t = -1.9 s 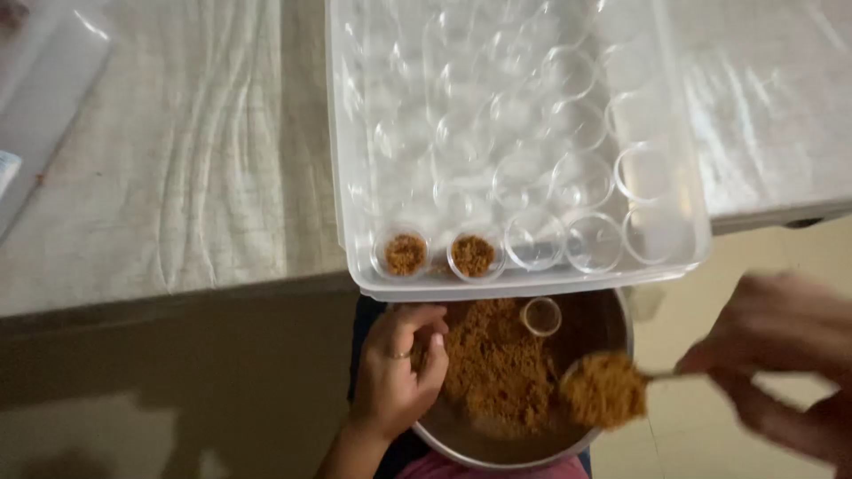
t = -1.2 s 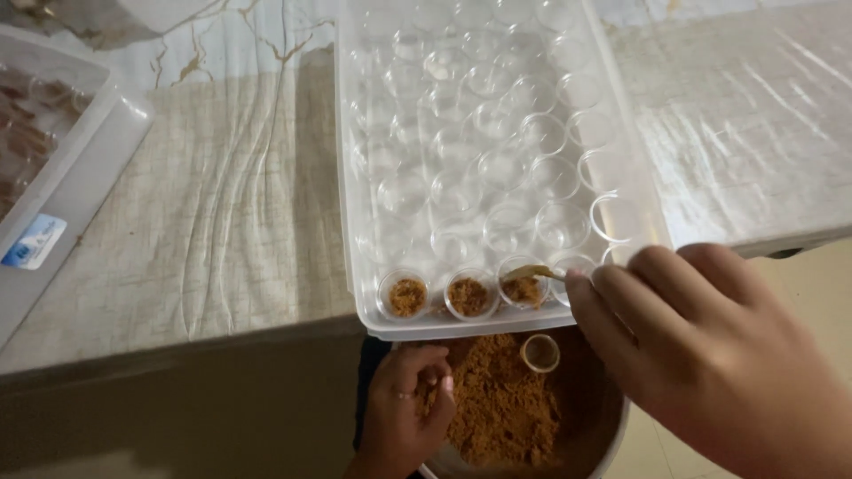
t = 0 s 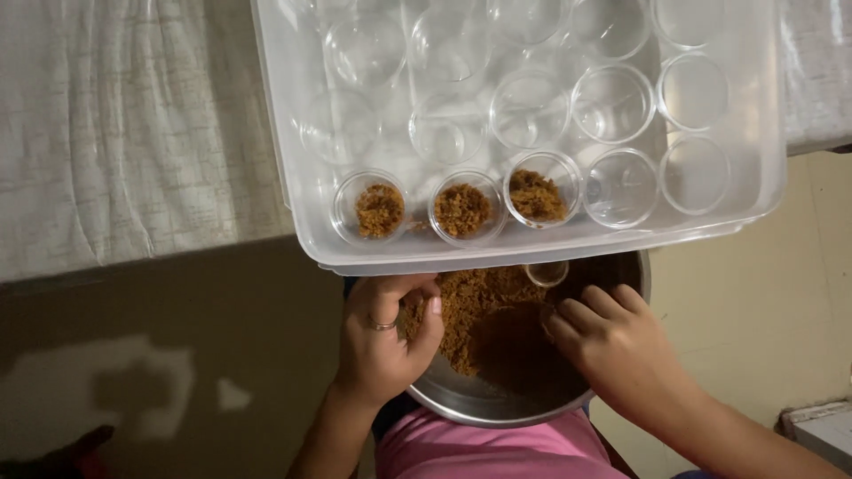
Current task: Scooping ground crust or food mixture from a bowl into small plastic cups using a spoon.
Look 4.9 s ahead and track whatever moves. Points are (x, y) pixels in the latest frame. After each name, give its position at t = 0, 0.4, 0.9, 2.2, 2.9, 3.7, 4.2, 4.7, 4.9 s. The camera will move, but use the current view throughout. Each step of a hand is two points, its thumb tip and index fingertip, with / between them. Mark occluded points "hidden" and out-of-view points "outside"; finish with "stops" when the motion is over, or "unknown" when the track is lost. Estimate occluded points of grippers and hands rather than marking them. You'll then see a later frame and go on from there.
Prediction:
metal spoon: hidden hidden (533, 369) hidden (694, 147) hidden hidden hidden (523, 361)
left hand: (436, 300)/(426, 267) (433, 302)/(423, 274) (433, 301)/(424, 271) (430, 289)/(423, 256) (431, 282)/(425, 250) (445, 297)/(439, 264) (443, 298)/(436, 266) stops
right hand: (566, 342)/(554, 321) (563, 364)/(554, 357) (559, 379)/(545, 363) unknown

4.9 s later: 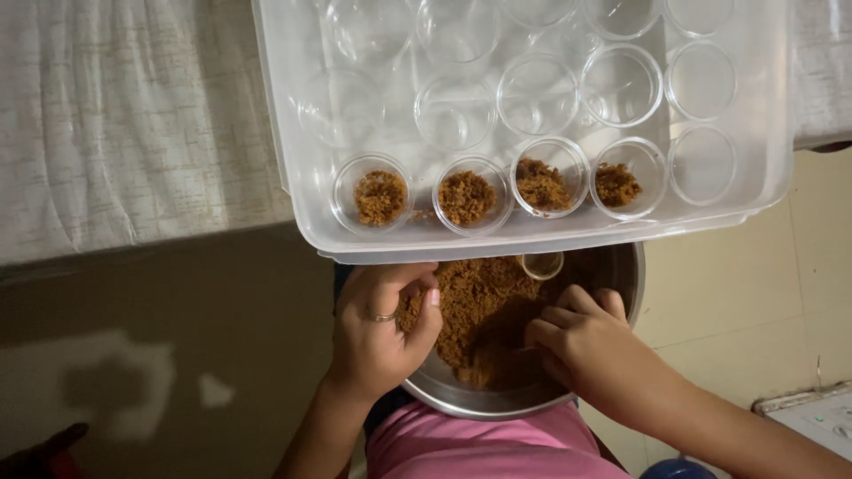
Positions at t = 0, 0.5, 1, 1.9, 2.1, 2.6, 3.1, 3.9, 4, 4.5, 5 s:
metal spoon: (516, 354) (609, 367) (815, 138) outside (641, 333) hidden hidden (593, 375) (637, 359) (838, 93) outside
left hand: (434, 292)/(428, 259) (434, 282)/(429, 251) (437, 278)/(433, 246) (431, 275)/(426, 246) (421, 275)/(407, 249) (410, 302)/(386, 269) (419, 300)/(397, 264) (416, 290)/(395, 255) (416, 286)/(393, 251) (419, 282)/(398, 244) (419, 277)/(400, 239)
right hand: (550, 358)/(530, 336) (671, 365)/(656, 352) outside outside (717, 354)/(716, 335) (613, 357)/(593, 318) (602, 356)/(574, 337) (656, 374)/(633, 360) (711, 361)/(688, 345) outside outside

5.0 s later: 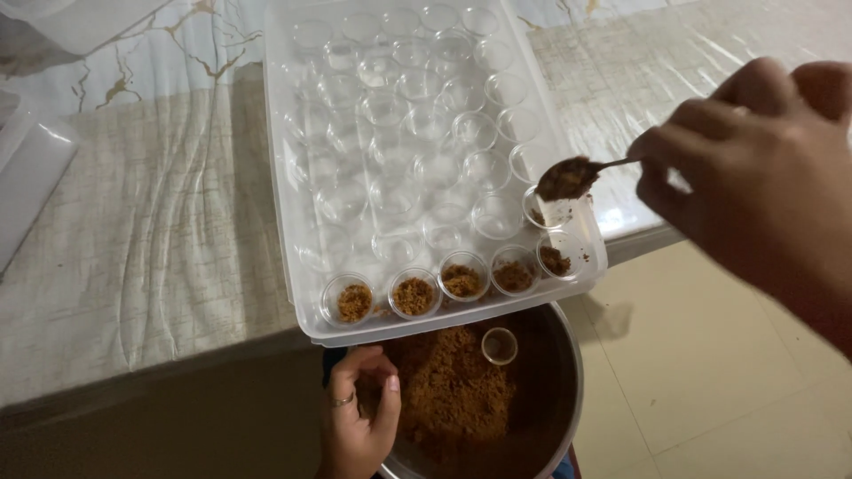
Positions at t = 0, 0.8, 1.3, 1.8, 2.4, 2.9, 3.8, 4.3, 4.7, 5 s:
metal spoon: (595, 168) (607, 347) hidden hidden (532, 445) (588, 250) (551, 185) (526, 175) (569, 383) (541, 398)
right hand: (650, 169)/(657, 159) (645, 356)/(629, 327) (544, 411)/(530, 387) (549, 423)/(534, 417) (575, 437)/(562, 429) (653, 248)/(644, 251) (596, 190)/(609, 186) (584, 215)/(570, 190) (627, 389)/(611, 367) (546, 419)/(528, 394)

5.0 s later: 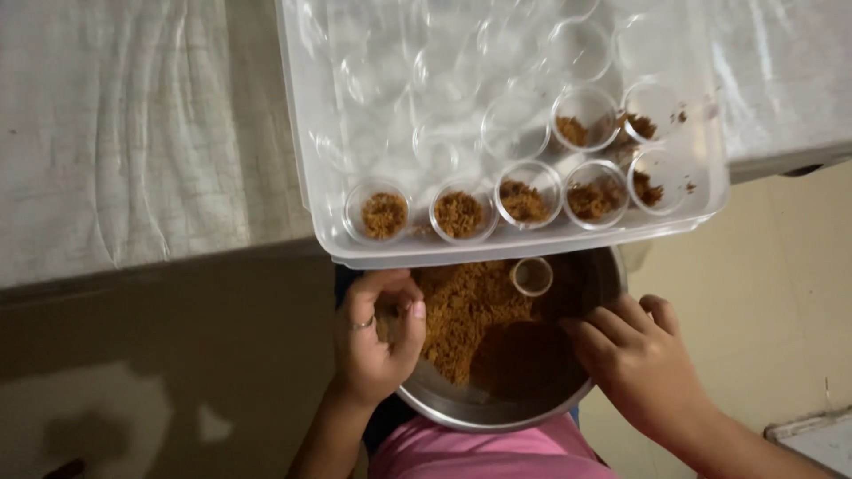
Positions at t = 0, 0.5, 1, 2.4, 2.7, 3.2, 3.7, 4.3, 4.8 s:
metal spoon: (588, 334) (534, 348) (492, 359) (501, 378) (520, 379) (636, 351) (645, 132) (556, 60) (606, 77)
left hand: (419, 305)/(401, 273) (420, 305)/(403, 273) (421, 302)/(403, 272) (420, 303)/(404, 274) (418, 299)/(402, 270) (412, 294)/(395, 262) (412, 287)/(397, 255) (410, 283)/(396, 251) (417, 295)/(402, 266)
right hand: (582, 353)/(566, 326) (554, 353)/(521, 336) (515, 363)/(508, 359) (534, 366)/(517, 367) (558, 371)/(549, 365) (702, 331)/(682, 325) (760, 114)/(728, 123) (622, 78)/(661, 72) (665, 173)/(686, 140)

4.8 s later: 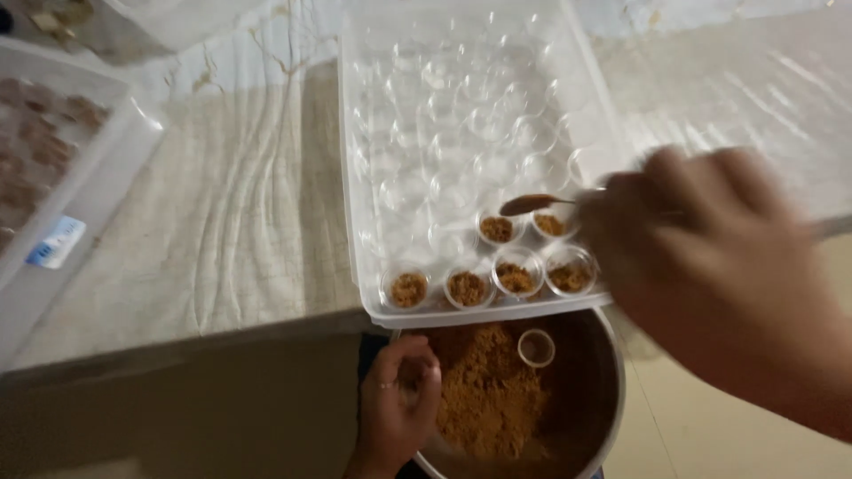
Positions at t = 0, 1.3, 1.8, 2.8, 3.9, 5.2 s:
metal spoon: (547, 201) (500, 432) (507, 437) (553, 221) (592, 337) hidden
right hand: (596, 258)/(604, 236) (538, 444)/(513, 430) (549, 430)/(516, 424) (591, 227)/(586, 216) (716, 346)/(692, 314) (555, 427)/(531, 429)

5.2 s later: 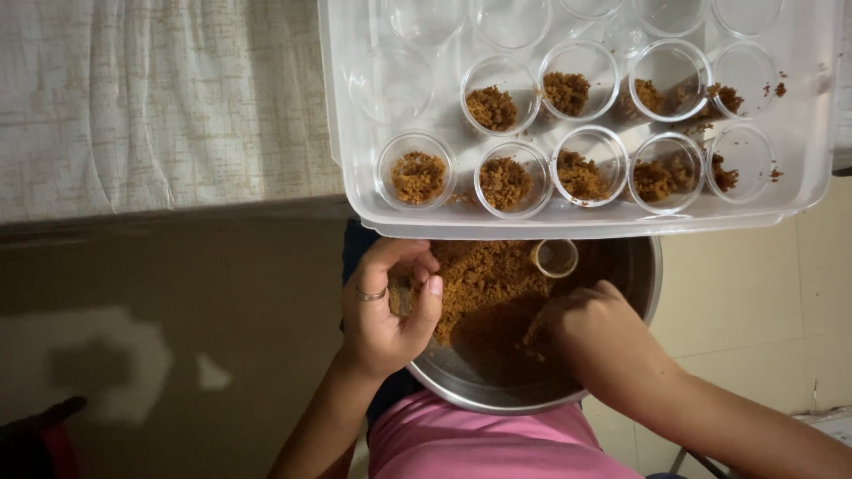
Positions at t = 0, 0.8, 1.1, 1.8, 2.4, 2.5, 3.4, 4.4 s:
metal spoon: hidden (523, 359) (526, 354) (639, 185) outside outside hidden hidden
left hand: (436, 277)/(421, 243) (437, 279)/(421, 246) (436, 277)/(420, 245) (436, 267)/(424, 232) (431, 265)/(421, 229) (432, 265)/(421, 230) (421, 264)/(403, 227) (412, 273)/(373, 230)
right hand: (562, 345)/(534, 341) (553, 356)/(539, 350) (554, 348)/(534, 347) (782, 168)/(724, 172) outside outside unknown

